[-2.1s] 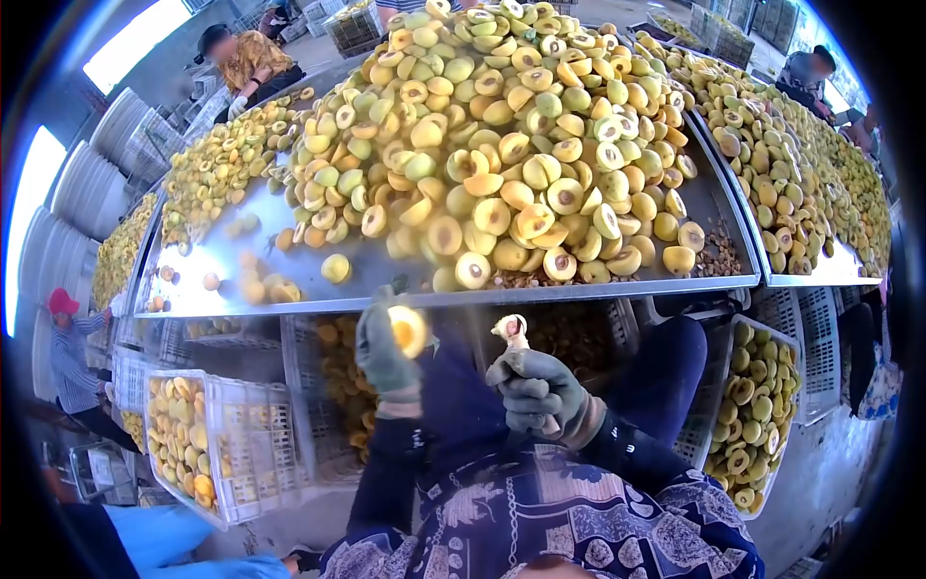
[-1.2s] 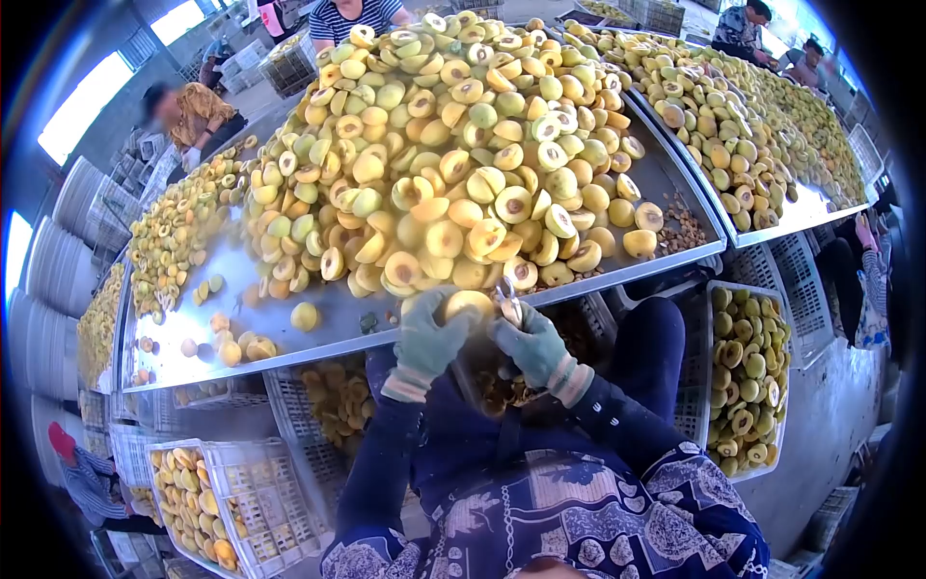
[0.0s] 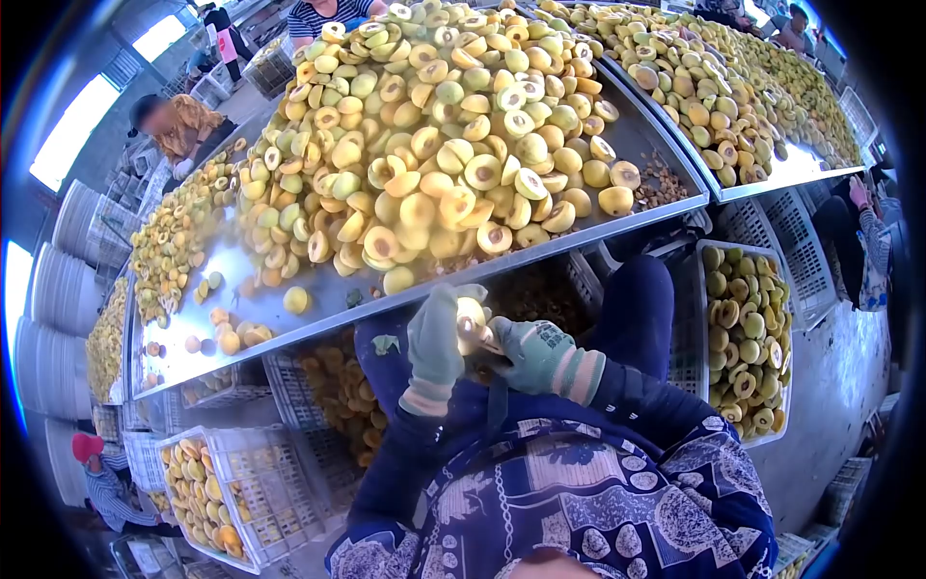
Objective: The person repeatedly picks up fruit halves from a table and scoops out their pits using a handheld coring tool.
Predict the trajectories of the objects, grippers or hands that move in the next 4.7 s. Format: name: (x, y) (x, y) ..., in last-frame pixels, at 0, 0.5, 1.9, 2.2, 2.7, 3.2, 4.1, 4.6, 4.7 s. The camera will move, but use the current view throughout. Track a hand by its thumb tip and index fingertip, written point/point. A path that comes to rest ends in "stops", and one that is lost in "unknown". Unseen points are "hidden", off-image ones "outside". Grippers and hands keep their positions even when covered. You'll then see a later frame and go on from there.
metal coring tool: (485, 340) (483, 345) (444, 346) (483, 311) (476, 311) (452, 308) (465, 337) stops
yellow peach half: (469, 321) (468, 325) (420, 316) (332, 340) hidden hidden hidden hidden hidden
yellow peach half: (380, 243) (380, 243) (380, 243) (380, 243) (351, 232) (424, 293) (449, 316) stops
left hand: (445, 291)/(471, 295) (447, 304)/(465, 293) (419, 306)/(410, 283) (316, 325)/(320, 313) (390, 249)/(376, 230) (403, 284)/(417, 261) (424, 295)/(440, 284) stops
right hand: (481, 361)/(491, 341) (475, 370)/(475, 354) (455, 356)/(443, 384) (480, 306)/(460, 322) (463, 325)/(462, 334) (440, 332)/(443, 319) (461, 358)/(455, 327) (456, 362)/(458, 364) (454, 364)/(457, 376)

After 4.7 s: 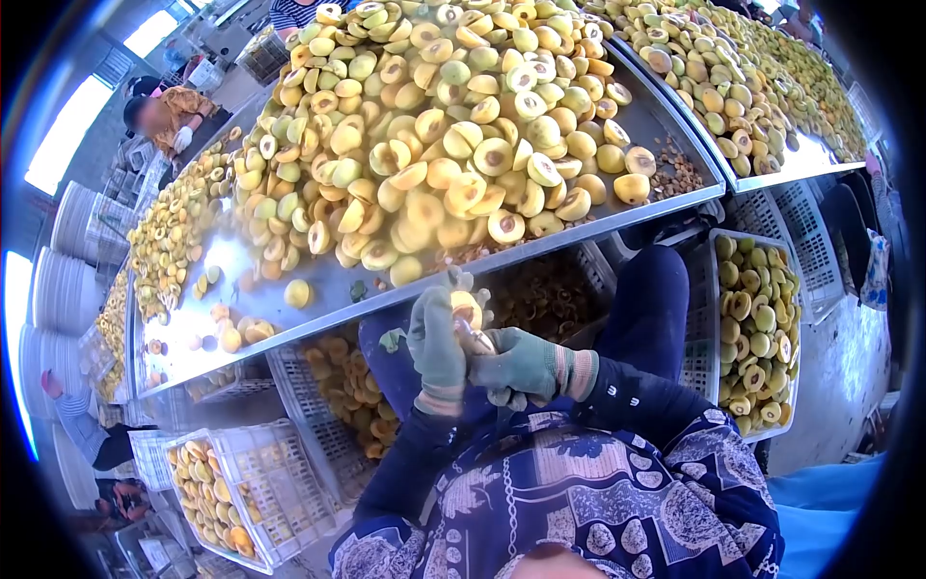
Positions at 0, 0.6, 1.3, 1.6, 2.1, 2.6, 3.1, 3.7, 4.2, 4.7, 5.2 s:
metal coring tool: (477, 342) (509, 296) (458, 299) (474, 317) (478, 330) (524, 307) (511, 309) (490, 366) (488, 325) (477, 326) (477, 327)
yellow peach half: (464, 311) (342, 318) hidden hidden hidden hidden hidden hidden hidden hidden hidden
yellow-green peach half: (378, 255) (378, 255) (396, 275) (449, 302) (466, 318) (462, 328) (482, 324) (469, 305) stops
left hand: (436, 294)/(452, 279) (348, 309)/(331, 293) (390, 268)/(387, 252) (414, 282)/(437, 257) (440, 302)/(453, 284) (441, 309)/(455, 275) (467, 313)/(472, 290) (452, 284)/(458, 270) (444, 295)/(460, 265) (445, 295)/(453, 275) (447, 290)/(459, 278)
right hand: (470, 368)/(472, 378) (499, 306)/(498, 323) (443, 319)/(447, 314) (465, 341)/(468, 316) (473, 359)/(471, 331) (500, 324)/(499, 318) (496, 318)/(490, 309) (485, 366)/(496, 350) (482, 350)/(489, 329) (471, 354)/(474, 333) (476, 354)/(478, 335)

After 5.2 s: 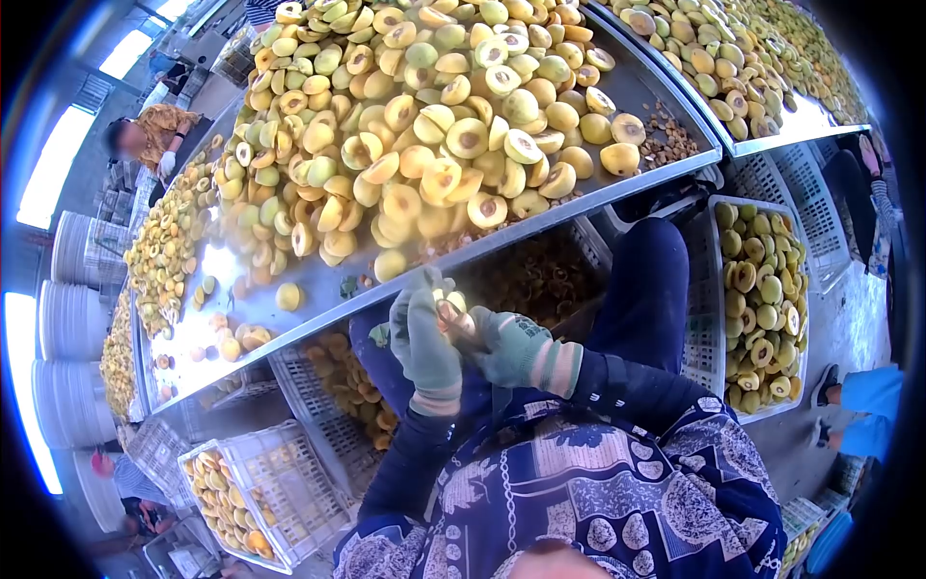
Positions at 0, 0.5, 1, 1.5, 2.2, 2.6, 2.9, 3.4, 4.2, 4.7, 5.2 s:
metal coring tool: (459, 321) (455, 322) (460, 328) (459, 329) (460, 329) (461, 336) (465, 343) (463, 346) (459, 356) (471, 368) (470, 359)
yellow-green peach half: (449, 308) (448, 311) (452, 311) (453, 315) (447, 321) (454, 322) (455, 331) (454, 336) (450, 354) (460, 352) (457, 344)
left hand: (420, 290)/(432, 274) (420, 289)/(430, 277) (423, 298)/(432, 279) (424, 293)/(436, 282) (421, 309)/(425, 283) (433, 317)/(436, 290) (427, 316)/(439, 294) (431, 320)/(438, 298) (440, 318)/(449, 296) (429, 327)/(447, 309) (433, 321)/(450, 304)
right hand: (459, 351)/(461, 330) (462, 351)/(463, 330) (456, 353)/(453, 339) (457, 353)/(464, 338) (451, 356)/(453, 339) (456, 364)/(451, 345) (468, 370)/(461, 349) (475, 374)/(467, 352) (460, 374)/(448, 363) (466, 395)/(460, 388) (474, 400)/(483, 399)

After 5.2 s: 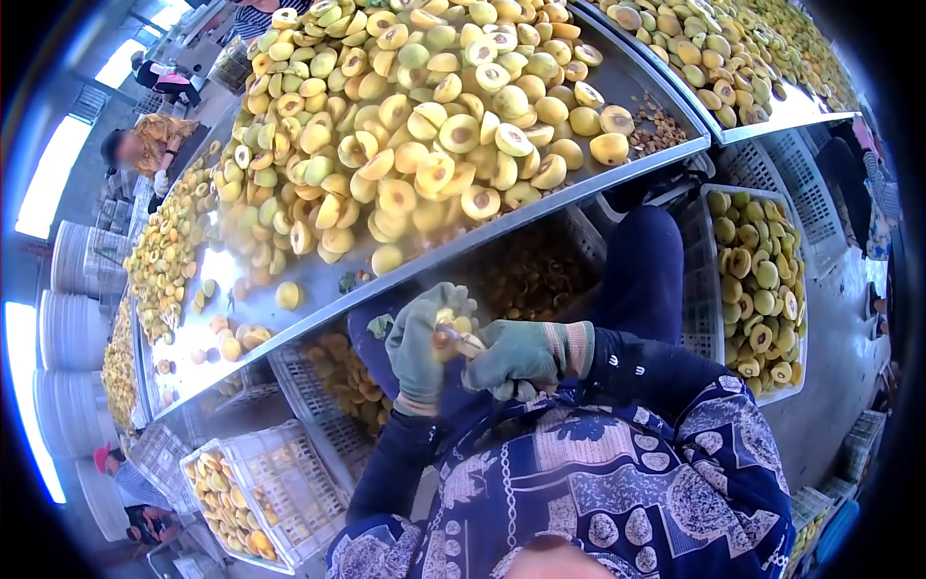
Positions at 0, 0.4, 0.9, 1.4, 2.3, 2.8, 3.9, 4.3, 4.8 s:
metal coring tool: (466, 342) (467, 341) (469, 348) (468, 346) (461, 345) (447, 312) (458, 264) (503, 254) (540, 259)
yellow-green peach half: (453, 329) (454, 325) (459, 329) (460, 328) (456, 319) (390, 318) hidden hidden hidden
yellow peach half: (288, 295) (288, 295) (288, 295) (288, 295) (288, 295) (288, 295) (356, 267) (421, 274) (515, 285)
left hand: (428, 306)/(445, 290) (427, 304)/(444, 292) (432, 309)/(452, 296) (434, 306)/(448, 299) (417, 294)/(439, 279) (360, 301)/(373, 282) (360, 277)/(346, 239) (508, 284)/(505, 249) (525, 268)/(534, 250)
right hand: (471, 382)/(480, 382) (470, 374)/(475, 378) (479, 372)/(479, 361) (471, 381)/(478, 381) (451, 371)/(454, 387) (434, 335)/(438, 345) (440, 279)/(444, 295) (481, 271)/(474, 259) (528, 269)/(520, 258)

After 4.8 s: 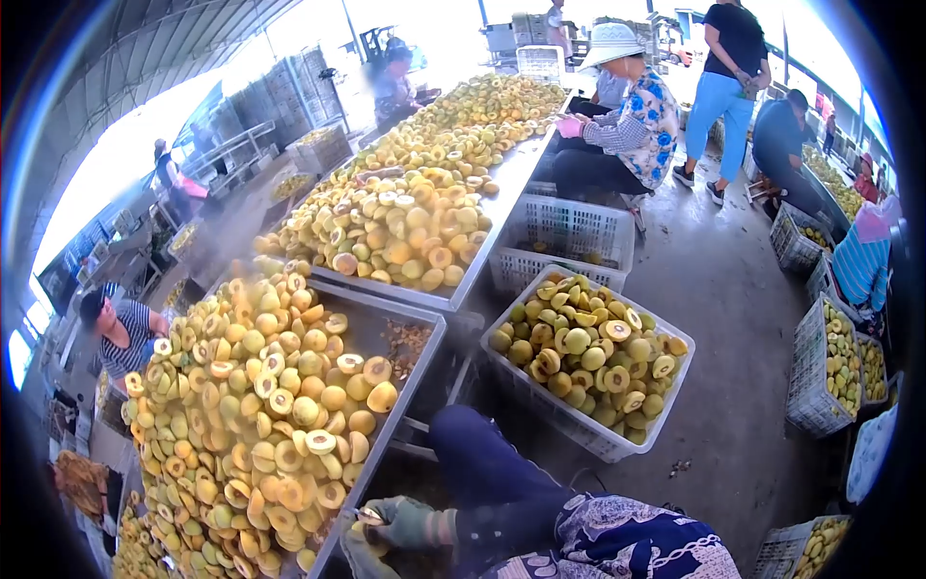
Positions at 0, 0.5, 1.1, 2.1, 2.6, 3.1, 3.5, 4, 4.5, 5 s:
metal coring tool: (369, 517) (369, 543) (370, 564) (361, 578) (371, 558) (380, 541) (367, 553) (367, 539) (340, 536) (366, 554)
yellow peach half: (370, 538) (343, 552) (346, 562) (346, 565) hidden hidden hidden hidden hidden hidden
yellow-green peach half: (305, 559) (305, 559) (305, 559) (305, 559) (304, 556) (304, 553) (303, 551) (284, 553) (341, 554) (345, 556)
left hand: (355, 532)/(360, 515) (320, 551)/(328, 531) (327, 562)/(329, 542) (327, 562)/(330, 546) unknown
right hand: (364, 528)/(358, 523) (373, 557)/(374, 546) outside/(372, 566) outside unknown

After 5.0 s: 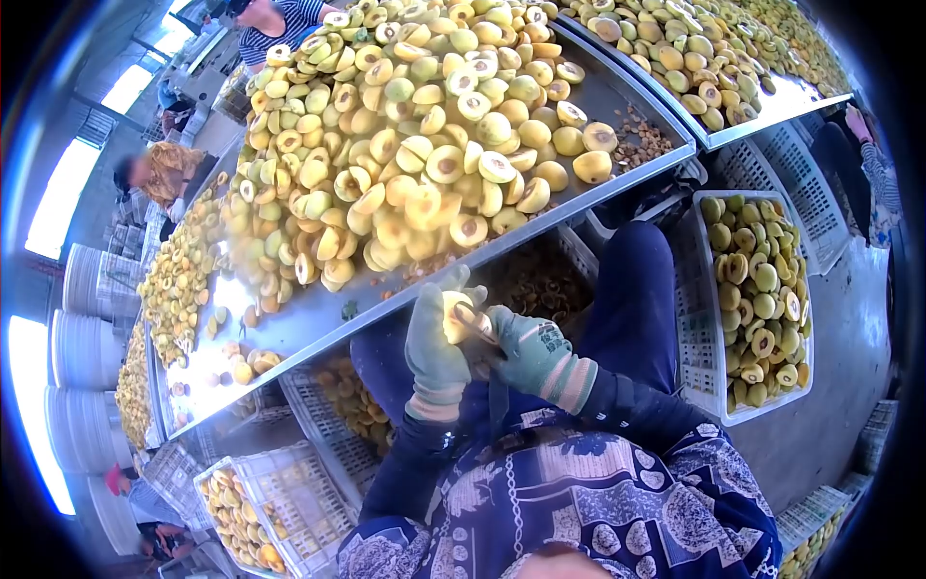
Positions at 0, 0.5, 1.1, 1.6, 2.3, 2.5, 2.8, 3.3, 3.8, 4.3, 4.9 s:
metal coring tool: (477, 324) (469, 334) (498, 304) (499, 300) (459, 317) (467, 324) (459, 331) (455, 325) (463, 328) (438, 339) (477, 316)
yellow-green peach half: (457, 316) (456, 313) (341, 346) hidden hidden hidden hidden hidden hidden hidden hidden
yellow peach half: (337, 271) (337, 271) (337, 271) (325, 263) (432, 300) (449, 302) (449, 304) (441, 302) (450, 306) (404, 320) hidden
left hand: (424, 291)/(457, 275) (429, 293)/(451, 276) (337, 332)/(335, 314) (348, 270)/(323, 258) (396, 283)/(435, 266) (414, 287)/(446, 267) (413, 292)/(442, 273) (413, 290)/(439, 269) (440, 297)/(455, 278) (426, 311)/(421, 296) (341, 292)/(320, 292)
right hand: (474, 349)/(489, 331) (457, 360)/(457, 359) (486, 326)/(486, 341) (487, 315)/(486, 326) (455, 341)/(465, 329) (465, 346)/(476, 328) (458, 351)/(459, 333) (455, 346)/(455, 370) (464, 344)/(465, 369) (450, 357)/(435, 383) (467, 334)/(475, 338)

